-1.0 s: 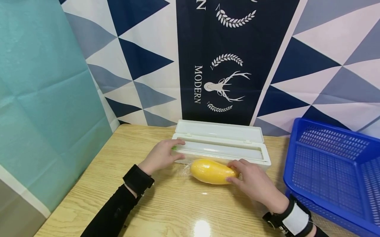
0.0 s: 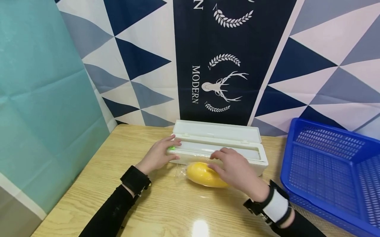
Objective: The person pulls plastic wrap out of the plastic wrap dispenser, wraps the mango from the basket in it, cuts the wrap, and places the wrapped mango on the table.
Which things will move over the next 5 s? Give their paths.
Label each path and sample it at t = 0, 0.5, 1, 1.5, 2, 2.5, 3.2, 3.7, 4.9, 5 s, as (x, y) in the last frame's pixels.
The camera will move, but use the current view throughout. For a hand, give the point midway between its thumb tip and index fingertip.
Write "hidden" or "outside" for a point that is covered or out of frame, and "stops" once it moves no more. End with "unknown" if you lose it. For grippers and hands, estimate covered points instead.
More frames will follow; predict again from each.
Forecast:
left hand: (187, 151) (186, 148) (182, 145) (184, 146) (184, 146) (183, 150) stops
right hand: (215, 163) (181, 152) (177, 156) (177, 149) (175, 148) (181, 149) (183, 148) (185, 148) (187, 148) (188, 149)

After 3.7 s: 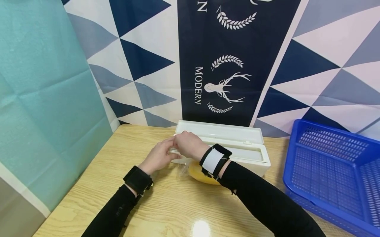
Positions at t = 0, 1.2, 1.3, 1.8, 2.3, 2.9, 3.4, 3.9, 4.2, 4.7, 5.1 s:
right hand: (187, 148) (190, 149) (191, 149) (193, 150) (195, 150) (196, 151) (197, 152) (200, 152) stops

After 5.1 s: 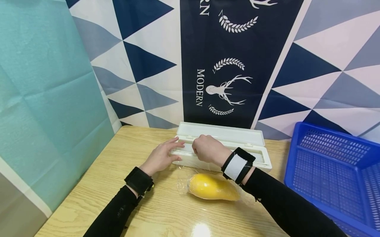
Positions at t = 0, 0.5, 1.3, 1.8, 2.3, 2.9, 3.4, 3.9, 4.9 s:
right hand: (204, 154) (207, 154) (213, 153) (212, 154) (212, 155) (213, 155) (216, 155) (220, 154) (223, 154)

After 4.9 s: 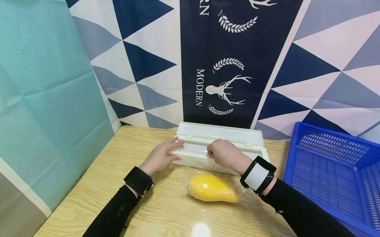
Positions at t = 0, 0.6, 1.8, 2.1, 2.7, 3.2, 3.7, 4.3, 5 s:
right hand: (222, 154) (223, 155) (226, 155) (226, 155) (228, 156) (229, 156) (231, 156) stops

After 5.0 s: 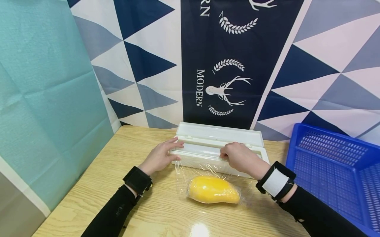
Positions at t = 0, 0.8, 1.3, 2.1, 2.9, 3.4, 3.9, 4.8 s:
right hand: (233, 158) (235, 159) (236, 159) (239, 159) stops

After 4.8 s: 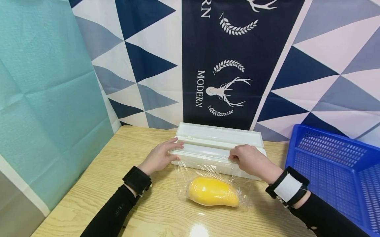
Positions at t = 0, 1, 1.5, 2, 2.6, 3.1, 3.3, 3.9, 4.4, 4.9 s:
right hand: (241, 160) (242, 161) (244, 161) (248, 161) stops

